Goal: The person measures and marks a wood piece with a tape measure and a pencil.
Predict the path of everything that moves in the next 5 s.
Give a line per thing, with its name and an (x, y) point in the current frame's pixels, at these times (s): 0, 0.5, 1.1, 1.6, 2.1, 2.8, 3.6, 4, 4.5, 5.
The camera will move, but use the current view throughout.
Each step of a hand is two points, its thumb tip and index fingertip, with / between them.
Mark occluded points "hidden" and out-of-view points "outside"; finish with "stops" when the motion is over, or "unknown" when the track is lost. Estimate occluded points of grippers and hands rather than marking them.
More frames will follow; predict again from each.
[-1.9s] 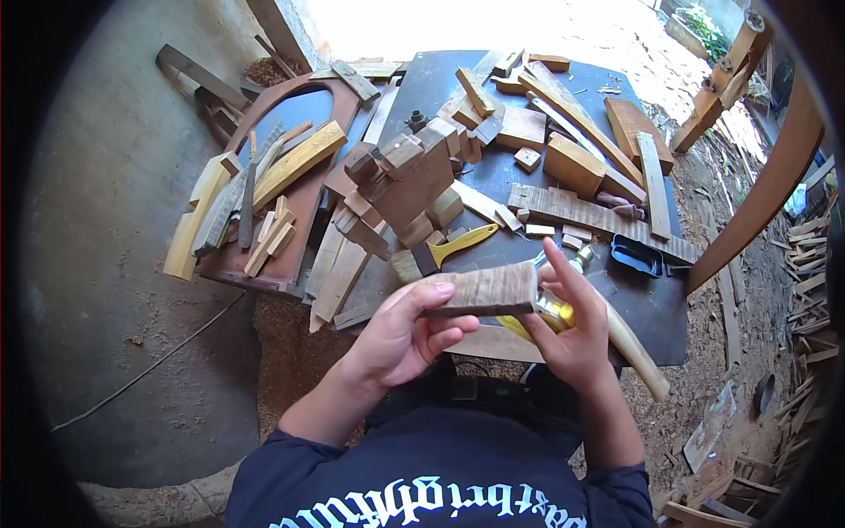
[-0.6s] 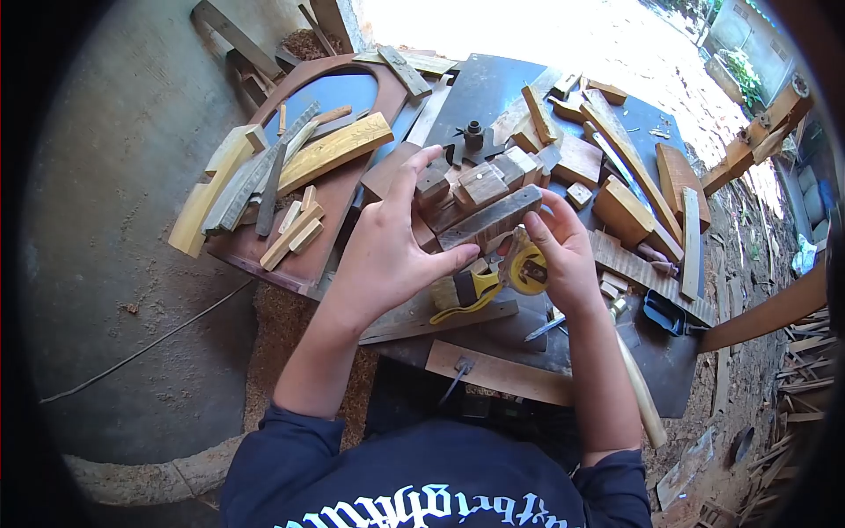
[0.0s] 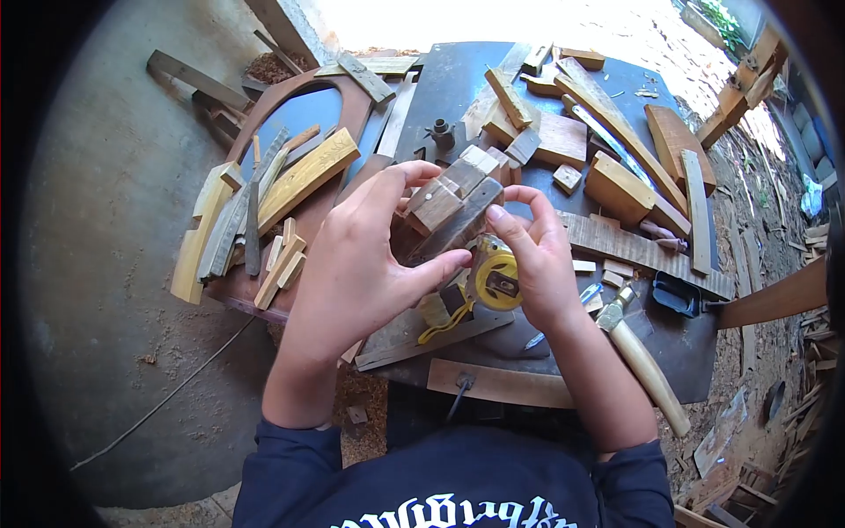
dark striped wood block: (457, 222) (469, 212) (468, 213) (475, 211) (492, 210) (475, 206) stops
yellow tape measure: (498, 277) (498, 278) (495, 274) (569, 302) (571, 361) (544, 341) (524, 213) (518, 194) (526, 183) (517, 185)
left hand: (458, 250)/(435, 174) (469, 236)/(457, 176) (478, 236)/(463, 183) (471, 234)/(457, 167) (486, 236)/(465, 165) (471, 242)/(448, 170) (470, 241)/(445, 160) (469, 239)/(445, 144) (476, 241)/(442, 148) (492, 242)/(439, 165)
right hand: (491, 206)/(497, 195) (491, 211)/(495, 197) (487, 213)/(492, 199) (587, 267)/(567, 253) (584, 360)/(570, 301) (572, 311)/(533, 300) (493, 174)/(492, 140) (489, 162)/(472, 144) (462, 153)/(501, 172) (511, 188)/(489, 172)

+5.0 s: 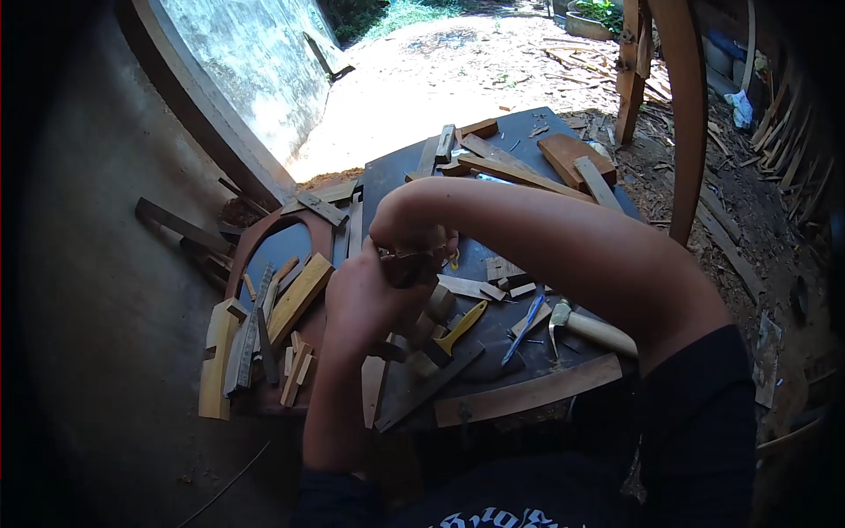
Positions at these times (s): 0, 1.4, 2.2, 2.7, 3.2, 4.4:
dark striped wood block: (409, 271) (422, 289) (419, 284) (426, 285) (429, 284) (426, 273)
yellow tape measure: (433, 248) (469, 292) (462, 291) (465, 280) (464, 280) (468, 271)
left hand: (426, 287)/(382, 253) (427, 294)/(402, 254) (424, 289)/(401, 253) (421, 288)/(396, 255) (420, 290)/(396, 257) (414, 288)/(383, 231)
right hand: (428, 251)/(415, 248) (428, 260)/(454, 269) (432, 265)/(443, 286) (435, 256)/(437, 271) (434, 258)/(432, 269) (445, 238)/(448, 263)

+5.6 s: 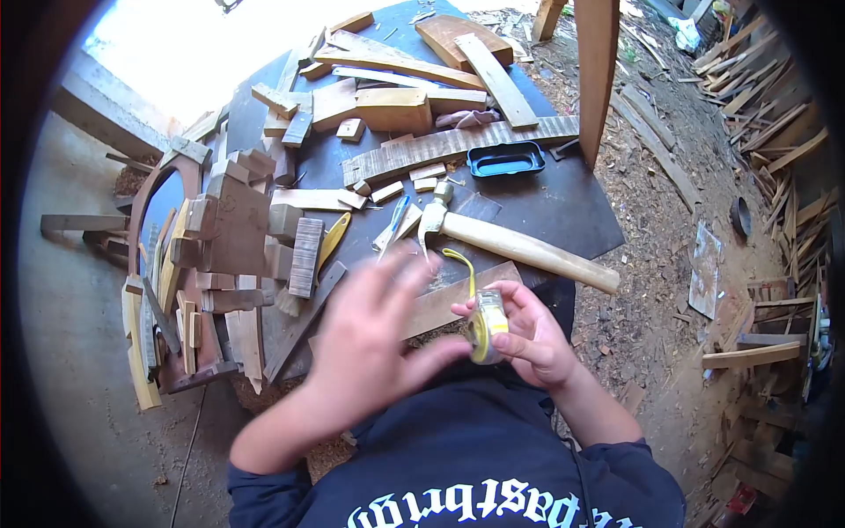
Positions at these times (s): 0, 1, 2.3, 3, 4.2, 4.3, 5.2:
yellow tape measure: (487, 327) (444, 352) (458, 330) (470, 325) (476, 323) stops
left hand: (456, 346)/(434, 258) (437, 366)/(462, 326) (444, 345)/(468, 308) (448, 339)/(474, 302) (456, 334)/(479, 303) stops
right hand: (496, 340)/(482, 288) (527, 299)/(522, 299) (523, 290)/(524, 286) (509, 293)/(523, 287) (498, 293)/(531, 295) stops

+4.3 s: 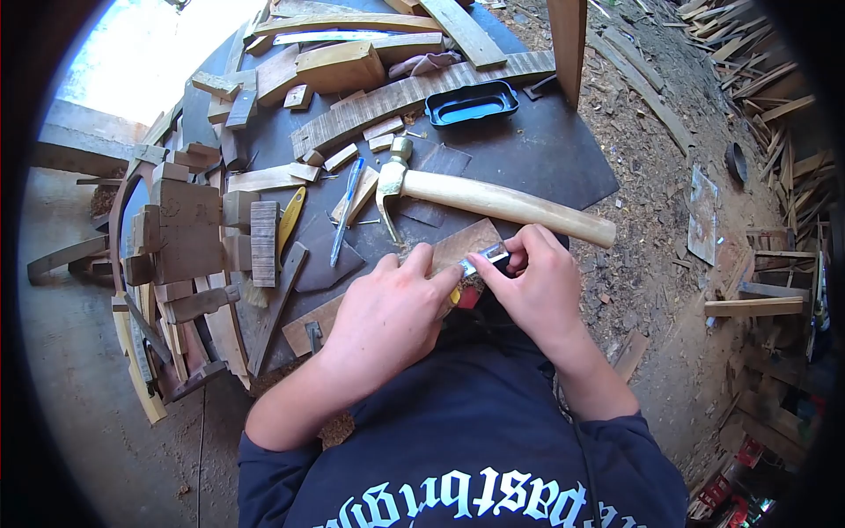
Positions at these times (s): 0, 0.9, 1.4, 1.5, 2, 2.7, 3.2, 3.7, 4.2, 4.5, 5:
yellow tape measure: (453, 293) (455, 293) (455, 275) (463, 271) (465, 270) (457, 290) (460, 295) (459, 294) (480, 294) (489, 301) (497, 313)
blue and clear pen: (346, 211) (346, 211) (346, 211) (346, 211) (347, 230) (560, 251) (590, 263) (519, 325) (516, 315) (518, 315) (523, 319)
left hand: (430, 309)/(452, 271) (430, 311)/(454, 268) (436, 307)/(442, 279) (433, 306)/(435, 288) (436, 295)/(440, 285) (431, 314)/(445, 277) (456, 314)/(447, 273) (478, 304)/(450, 269) (507, 291)/(470, 294) (503, 296)/(474, 291) (489, 308)/(478, 281)
right hand: (475, 257)/(514, 256) (476, 256)/(514, 258) (383, 223)/(394, 214) (325, 245)/(330, 236) (354, 218)/(337, 231) (549, 224)/(539, 196) (549, 250)/(547, 245) (489, 315)/(485, 299) (474, 345)/(489, 291) (474, 340)/(500, 300) (475, 345)/(509, 306)

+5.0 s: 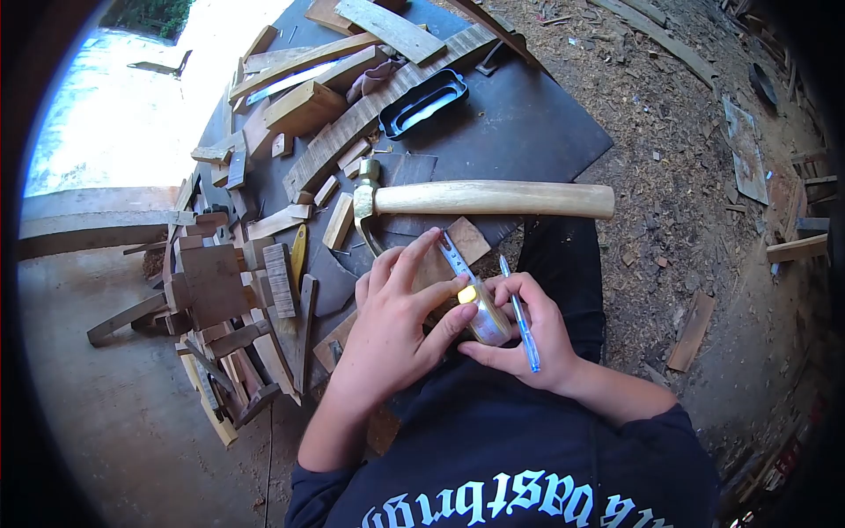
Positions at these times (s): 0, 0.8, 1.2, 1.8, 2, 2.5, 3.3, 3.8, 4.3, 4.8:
yellow tape measure: (483, 315) (492, 313) (461, 310) (452, 310) (446, 312) (436, 315) (431, 313) (426, 299) (425, 287) (433, 299)
blue and clear pen: (520, 315) (529, 312) (507, 319) (502, 329) (499, 333) (504, 287) (512, 273) (461, 262) (456, 255) (504, 243)
left hand: (468, 313)/(460, 284) (468, 306)/(451, 260) (478, 328)/(446, 250) (463, 315)/(445, 254) (461, 314)/(448, 253) (445, 329)/(443, 252) (433, 329)/(434, 259) (419, 324)/(431, 267) (422, 325)/(430, 273) (424, 323)/(443, 268)
right hand: (465, 350)/(500, 305) (475, 344)/(505, 302) (455, 355)/(483, 306) (457, 362)/(472, 316) (457, 363)/(467, 324) (487, 285)/(486, 279) (489, 262)/(484, 260) (444, 254)/(439, 249) (439, 250)/(430, 242) (458, 247)/(473, 236)

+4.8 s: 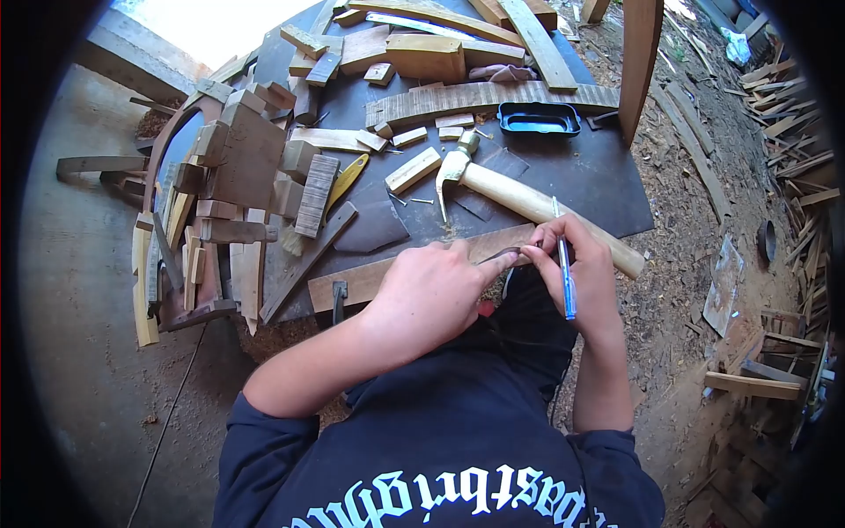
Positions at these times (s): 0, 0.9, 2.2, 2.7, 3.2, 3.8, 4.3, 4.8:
yellow tape measure: (486, 280) (496, 283) (507, 293) (472, 294) (422, 285) (445, 293) (557, 183) (552, 188)
blue and clear pen: (564, 260) (561, 297) (548, 291) (525, 284) (472, 264) (490, 287) (567, 194) (564, 193)
left hand: (469, 298)/(507, 257) (492, 314)/(521, 270) (495, 319)/(499, 240) (468, 326)/(451, 251) (408, 310)/(370, 251) (434, 339)/(426, 290) (470, 290)/(465, 245) (470, 279)/(483, 242)
right hand: (528, 246)/(547, 243) (521, 288)/(543, 284) (495, 307)/(542, 268) (485, 299)/(520, 261) (448, 269)/(471, 244) (457, 273)/(481, 245) (530, 187)/(553, 166) (532, 178)/(551, 167)

